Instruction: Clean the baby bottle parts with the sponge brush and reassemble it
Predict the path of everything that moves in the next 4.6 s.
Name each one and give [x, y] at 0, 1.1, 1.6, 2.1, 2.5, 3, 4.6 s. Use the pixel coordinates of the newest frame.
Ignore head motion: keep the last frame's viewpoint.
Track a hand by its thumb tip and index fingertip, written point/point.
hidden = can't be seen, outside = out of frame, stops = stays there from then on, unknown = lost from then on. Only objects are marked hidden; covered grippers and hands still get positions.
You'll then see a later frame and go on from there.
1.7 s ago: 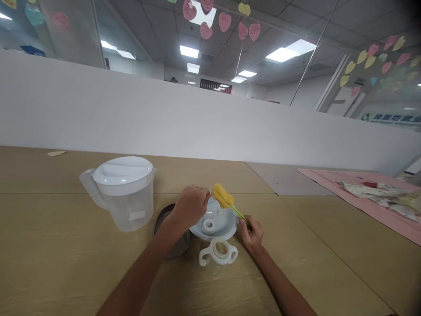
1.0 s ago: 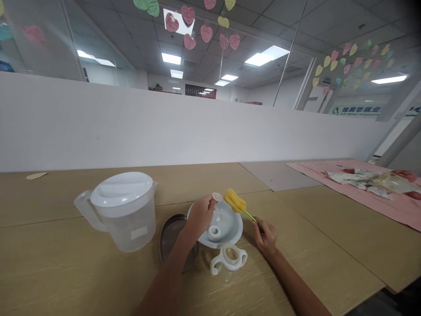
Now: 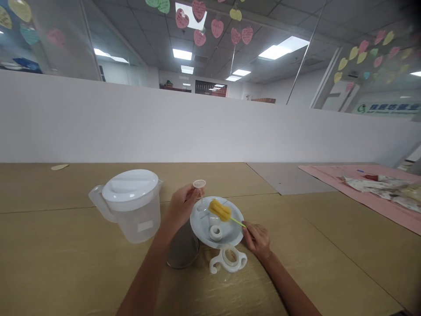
yellow sponge brush with green handle: [226, 214] [233, 205] [233, 206] [235, 217] [235, 217] [232, 219] [235, 206]
clear straw with disc and weight ball: [199, 184] [176, 220] stops
clear bottle cap: [203, 209] hidden [214, 207] [220, 212] [212, 209] [215, 212] [186, 218]
left hand: [200, 189]/[203, 195] [214, 216]/[208, 222] [214, 208]/[217, 201] [223, 221]/[227, 196] [219, 217]/[221, 192] [222, 222]/[227, 203] [227, 225]/[233, 227]
right hand: [245, 230]/[242, 224] [251, 223]/[249, 221] [250, 224]/[248, 222] [250, 226]/[254, 232] [250, 226]/[255, 233] [247, 228]/[253, 235] [251, 221]/[254, 227]

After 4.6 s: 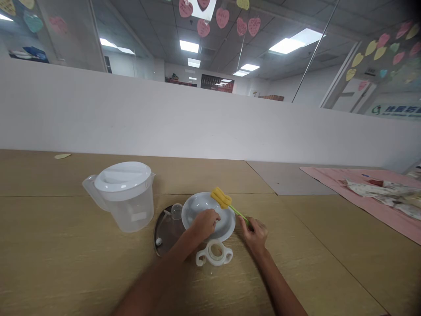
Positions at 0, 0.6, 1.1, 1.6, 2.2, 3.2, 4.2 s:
yellow sponge brush with green handle: [226, 203] [230, 204] [222, 209] [223, 221] [217, 230] [230, 221] [235, 217]
white screw collar ring: [205, 227] [205, 227] [205, 227] [205, 227] [197, 227] [206, 217] [209, 211]
clear silicone nipple: hidden [210, 200] [188, 217] [168, 233] stops
left hand: [216, 221]/[223, 223] [206, 199]/[207, 197] [193, 193]/[193, 195] unknown
right hand: [241, 219]/[244, 224] [242, 220]/[246, 230] [241, 221]/[244, 231] [246, 218]/[255, 233] [240, 220]/[247, 235] [253, 217]/[256, 231] [258, 216]/[260, 231]

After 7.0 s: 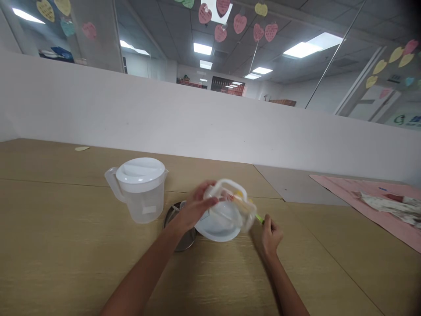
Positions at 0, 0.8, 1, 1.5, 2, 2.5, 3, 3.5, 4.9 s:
yellow sponge brush with green handle: [238, 214] [234, 213] [230, 216] [247, 204] [239, 212] [239, 217] stops
clear baby bottle with white handles: [227, 205] [204, 203] [203, 205] [198, 195] [241, 255] [229, 254] [222, 254] stops
clear straw with disc and weight ball: [175, 208] [175, 208] [175, 208] [175, 208] [175, 208] [175, 208] hidden hidden [210, 188]
thin wire straw brush: [210, 214] [210, 214] [210, 214] [210, 214] [210, 214] [210, 214] [210, 214] [225, 204] hidden
left hand: [221, 201]/[222, 189] [213, 207]/[218, 194] [218, 209]/[222, 205] [212, 201]/[217, 192] [253, 271]/[255, 233] [237, 271]/[237, 245] [183, 208]/[183, 216] [181, 213]/[182, 215] [208, 189]/[208, 193]

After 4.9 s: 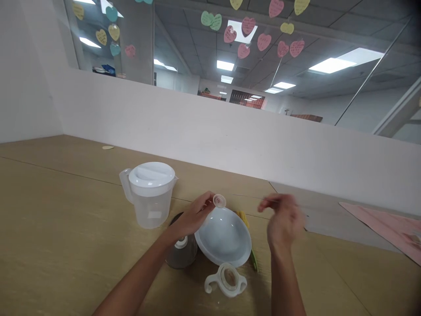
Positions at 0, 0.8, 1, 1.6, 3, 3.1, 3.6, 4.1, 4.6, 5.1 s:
clear straw with disc and weight ball: [219, 201] [223, 207] [226, 208] [230, 212] [230, 205] [232, 206] [237, 209] [233, 204] [227, 207] [222, 206]
thin wire straw brush: hidden [274, 211] [278, 213] [279, 220] hidden hidden [247, 206] [237, 220] [226, 234] [226, 234]
left hand: [216, 203]/[216, 207] [221, 207]/[223, 212] [222, 207]/[224, 212] [227, 213]/[231, 223] [227, 209]/[229, 218] [227, 209]/[228, 219] [229, 211]/[232, 223] [229, 207]/[227, 222] [227, 210]/[226, 214] [220, 213]/[213, 216]
right hand: [286, 197]/[267, 202] [264, 205]/[251, 220] [265, 205]/[250, 222] [263, 211]/[249, 226] [236, 200]/[224, 192] [240, 200]/[228, 190] [264, 198]/[250, 204] [326, 200]/[304, 201] [234, 205]/[232, 197] [222, 213]/[218, 207]

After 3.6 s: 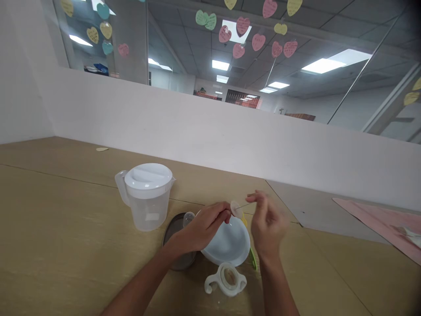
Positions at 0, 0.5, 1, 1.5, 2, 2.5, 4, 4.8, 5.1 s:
white screw collar ring: [182, 245] [182, 245] [182, 245] [182, 245] [182, 243] [182, 223] [201, 209] [212, 213] [219, 217]
clear straw with disc and weight ball: [236, 209] [232, 204] [227, 207] [221, 207] [230, 220] [225, 212] [231, 247] [230, 254] [231, 256]
clear silicone nipple: hidden hidden hidden hidden hidden [180, 215] [193, 207] [202, 210] [207, 214]
thin wire straw brush: [246, 205] [227, 217] [217, 222] stops
left hand: [228, 211]/[231, 223] [228, 207]/[226, 222] [225, 210]/[225, 214] [219, 213]/[212, 216] [185, 238]/[187, 235] [181, 213]/[183, 221] [195, 207]/[192, 212] [199, 211]/[201, 208] [207, 215]/[206, 213]
right hand: [262, 197]/[249, 203] [321, 197]/[301, 199] [233, 204]/[230, 196] [221, 213]/[216, 207] [230, 223]/[226, 220] [225, 213]/[221, 215] [232, 253]/[221, 248] [234, 276]/[225, 250] [231, 281]/[228, 249]

